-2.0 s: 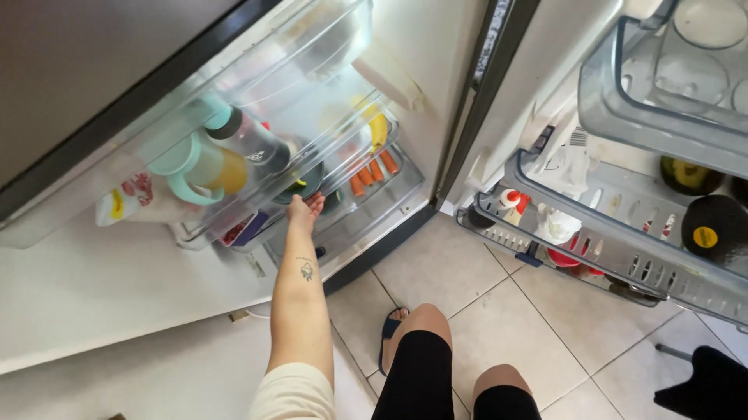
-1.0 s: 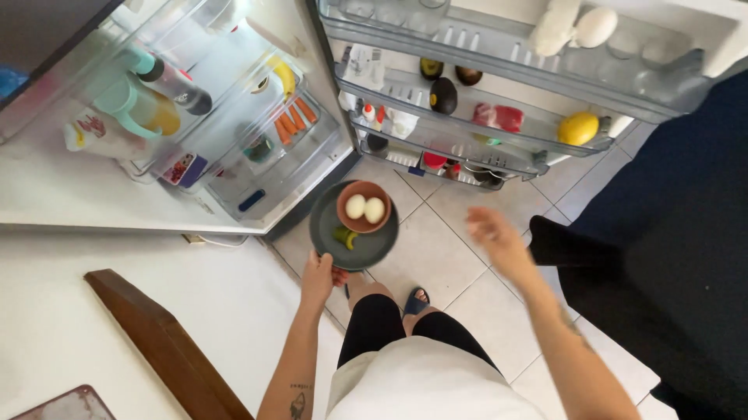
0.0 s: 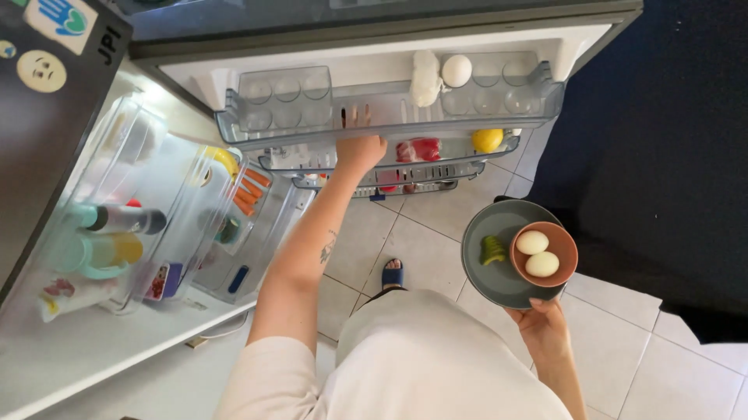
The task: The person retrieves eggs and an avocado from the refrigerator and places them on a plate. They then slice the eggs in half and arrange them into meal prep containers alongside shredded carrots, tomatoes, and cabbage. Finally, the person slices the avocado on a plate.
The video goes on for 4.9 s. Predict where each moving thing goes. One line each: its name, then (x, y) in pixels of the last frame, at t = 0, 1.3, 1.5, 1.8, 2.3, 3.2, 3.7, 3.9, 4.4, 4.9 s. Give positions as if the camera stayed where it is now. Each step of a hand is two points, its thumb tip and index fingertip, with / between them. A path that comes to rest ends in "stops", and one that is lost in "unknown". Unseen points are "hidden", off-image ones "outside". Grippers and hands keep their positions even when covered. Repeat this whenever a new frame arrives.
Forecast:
dark gray-green plate: (514, 253) (503, 268) (503, 269) (503, 272) (505, 274) (503, 269) (515, 259) (521, 260) (537, 248) (579, 225)
small terracotta bowl: (543, 254) (532, 269) (532, 270) (531, 272) (533, 274) (531, 270) (544, 260) (551, 263) (569, 254) (609, 231)
peeled boiled egg: (532, 243) (520, 258) (520, 259) (519, 261) (522, 263) (520, 259) (533, 248) (540, 250) (559, 240) (600, 217)
peeled boiled egg: (542, 264) (531, 280) (531, 280) (529, 284) (532, 285) (530, 281) (542, 271) (549, 273) (566, 263) (606, 240)
green avocado slices: (492, 250) (482, 264) (481, 265) (480, 268) (483, 270) (481, 266) (493, 255) (498, 256) (515, 243) (557, 219)
avocado half with pit: hidden (411, 195) (406, 193) (400, 197) (400, 196) (377, 216) (383, 197) (400, 182) hidden hidden
refrigerator door with shelves: (392, 105) (392, 105) (392, 105) (392, 105) (392, 105) (392, 105) (392, 105) (392, 105) (392, 105) (376, 102)
left hand: (381, 136)/(368, 106) (417, 208)/(415, 177) (409, 212)/(413, 179) (393, 210)/(410, 186) (399, 211)/(401, 177) (377, 201)/(384, 200) (403, 210)/(389, 180) (409, 196)/(406, 166) (412, 136)/(396, 139) (425, 143)/(418, 134)
right hand: (531, 297)/(529, 269) (520, 316)/(519, 283) (519, 315)/(517, 288) (518, 319)/(516, 292) (522, 321)/(519, 294) (523, 314)/(524, 288) (532, 309)/(537, 284) (537, 310)/(541, 286) (549, 300)/(557, 276) (592, 272)/(600, 248)

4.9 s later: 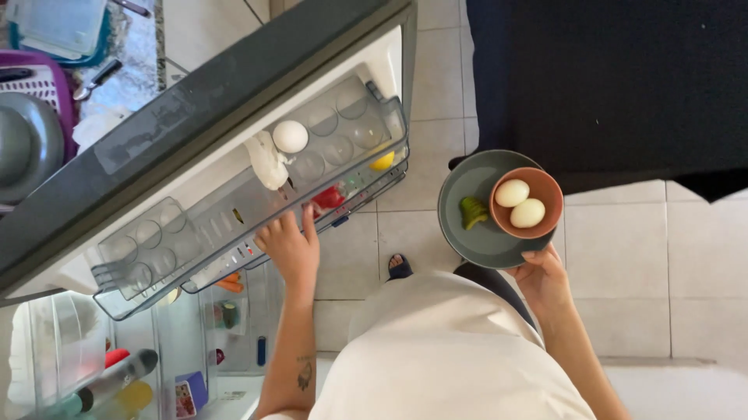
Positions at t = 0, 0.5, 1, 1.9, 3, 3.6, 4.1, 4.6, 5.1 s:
dark gray-green plate: (497, 209) (594, 136) (688, 126) outside hidden hidden outside stops
small terracotta bowl: (526, 203) (634, 119) (740, 114) outside hidden hidden hidden outside outside
peeled boiled egg: (512, 192) (612, 113) (716, 108) outside hidden hidden hidden outside outside
peeled boiled egg: (527, 213) (637, 129) (736, 128) outside hidden hidden hidden outside outside
green avocado slices: (473, 211) (570, 141) (666, 123) outside hidden hidden hidden outside outside
refrigerator door with shelves: (251, 181) (287, 159) (314, 210) hidden hidden hidden hidden hidden hidden
left hand: (311, 205)/(300, 199) (424, 126)/(417, 117) (453, 158)/(446, 164) (346, 177)/(349, 185) outside outside outside outside outside
right hand: (526, 253)/(525, 224) (635, 176)/(634, 146) (722, 169)/(716, 142) outside unknown

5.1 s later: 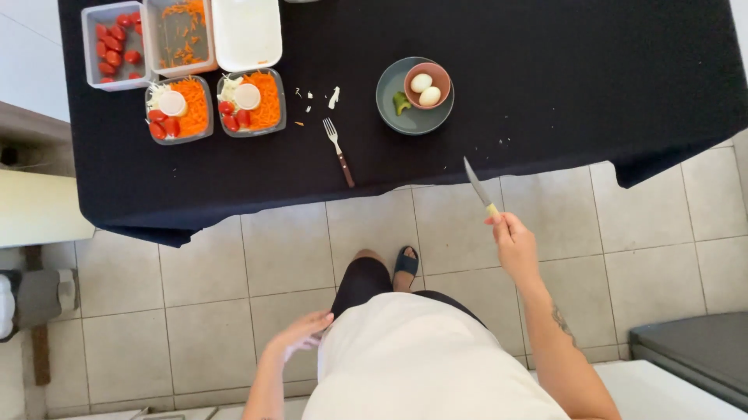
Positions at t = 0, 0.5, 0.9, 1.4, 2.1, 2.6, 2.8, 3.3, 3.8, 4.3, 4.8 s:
peeled boiled egg: (421, 83) (421, 83) hidden hidden (447, 22) (414, 28) (413, 13) (418, 8) (421, 5) stops
knife with cream handle: (485, 198) (517, 80) (475, 37) (494, 25) outside outside outside outside outside stops
left hand: (338, 308)/(327, 313) (393, 106)/(399, 82) (432, 108)/(432, 88) (432, 106)/(435, 87) (447, 34)/outside (394, 4)/outside outside outside outside outside outside
right hand: (498, 215)/(486, 224) (485, 137)/(497, 140) (453, 96)/(460, 96) (465, 86)/(473, 90) (449, 20)/(478, 11) (483, 22)/(476, 40) (461, 60)/(458, 31) (452, 66)/(443, 36) stops

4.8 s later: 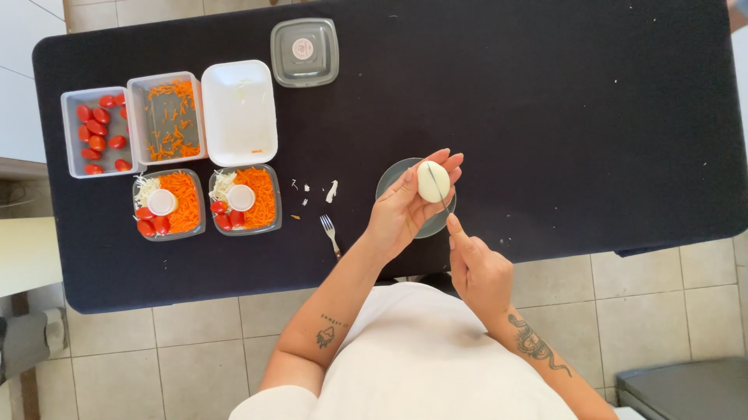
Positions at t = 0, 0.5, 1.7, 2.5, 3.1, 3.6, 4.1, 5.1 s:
peeled boiled egg: (432, 181) (433, 183) (424, 187) (398, 225) (311, 295) (272, 257) (267, 210) (259, 209)
knife with cream handle: (444, 202) (444, 204) (430, 204) (422, 206) (284, 277) (278, 218) (261, 182) (257, 175)
left hand: (412, 167)/(443, 151) (414, 171)/(444, 152) (405, 169)/(433, 159) (381, 216)/(399, 199) (284, 304)/(296, 294) (233, 267)/(246, 266) (244, 214)/(246, 212) (237, 223)/(223, 218)
right hand: (459, 242)/(450, 218) (459, 245)/(450, 221) (450, 239)/(437, 213) (407, 260)/(421, 212) (315, 317)/(295, 291) (270, 261)/(283, 243) (264, 215)/(266, 203) (261, 201)/(269, 194)

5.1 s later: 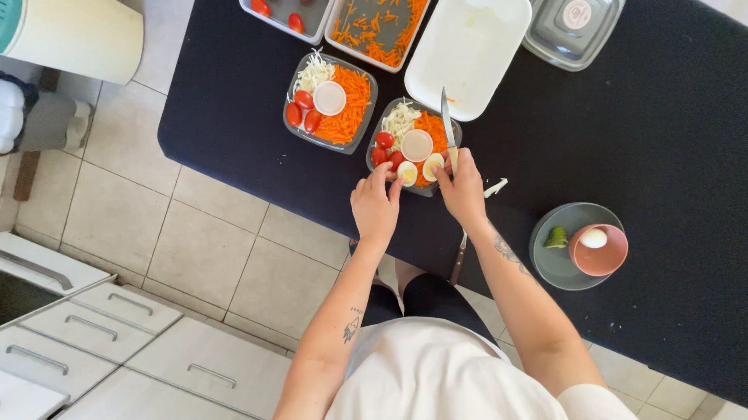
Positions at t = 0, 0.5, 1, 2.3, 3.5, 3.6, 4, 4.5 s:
knife with cream handle: (450, 138) (467, 137) (458, 149) (488, 200) (603, 310) (620, 313) (657, 279) (708, 307)
left hand: (404, 179)/(393, 165) (402, 177)/(390, 173) (403, 182)/(398, 166) (394, 179)/(389, 181) (383, 193)/(380, 201) (369, 215)/(367, 222) (389, 306)/(387, 315) (582, 248)/(600, 236)
right hand: (434, 167)/(449, 165) (440, 169)/(453, 166) (431, 179)/(453, 172) (463, 219)/(479, 222) (573, 321)/(587, 333) (589, 321)/(605, 334) (624, 295)/(642, 298) (652, 312)/(675, 322)

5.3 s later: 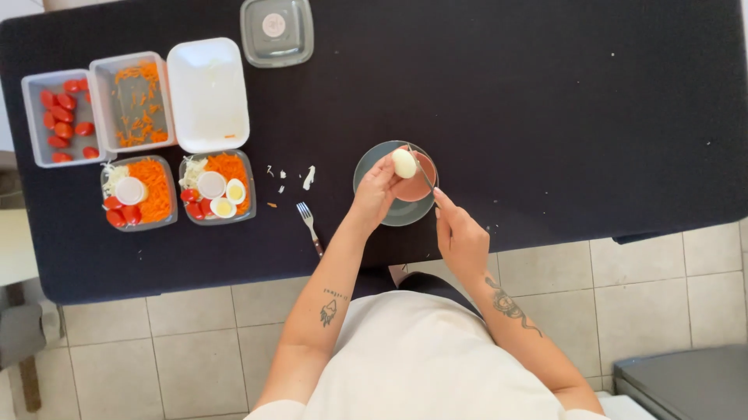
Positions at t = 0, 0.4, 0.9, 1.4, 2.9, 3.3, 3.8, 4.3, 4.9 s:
peeled boiled egg: (403, 162) (394, 170) (393, 173) (394, 176) (394, 170) (394, 172) (389, 173) (356, 189) (215, 217)
knife with cream handle: (430, 183) (414, 190) (411, 193) (409, 197) (408, 191) (407, 192) (401, 190) (369, 141) (230, 192)
left hand: (394, 155)/(405, 146) (382, 163)/(397, 148) (380, 168)/(396, 151) (381, 169)/(398, 152) (380, 165)/(398, 147) (378, 165)/(398, 148) (368, 163)/(395, 150) (333, 180)/(360, 169) (194, 210)/(218, 197)
right hand: (443, 212)/(436, 194) (428, 218)/(420, 200) (425, 222)/(415, 205) (424, 224)/(411, 206) (424, 217)/(409, 197) (420, 216)/(405, 197) (416, 216)/(404, 196) (363, 176)/(371, 168) (234, 223)/(245, 205)

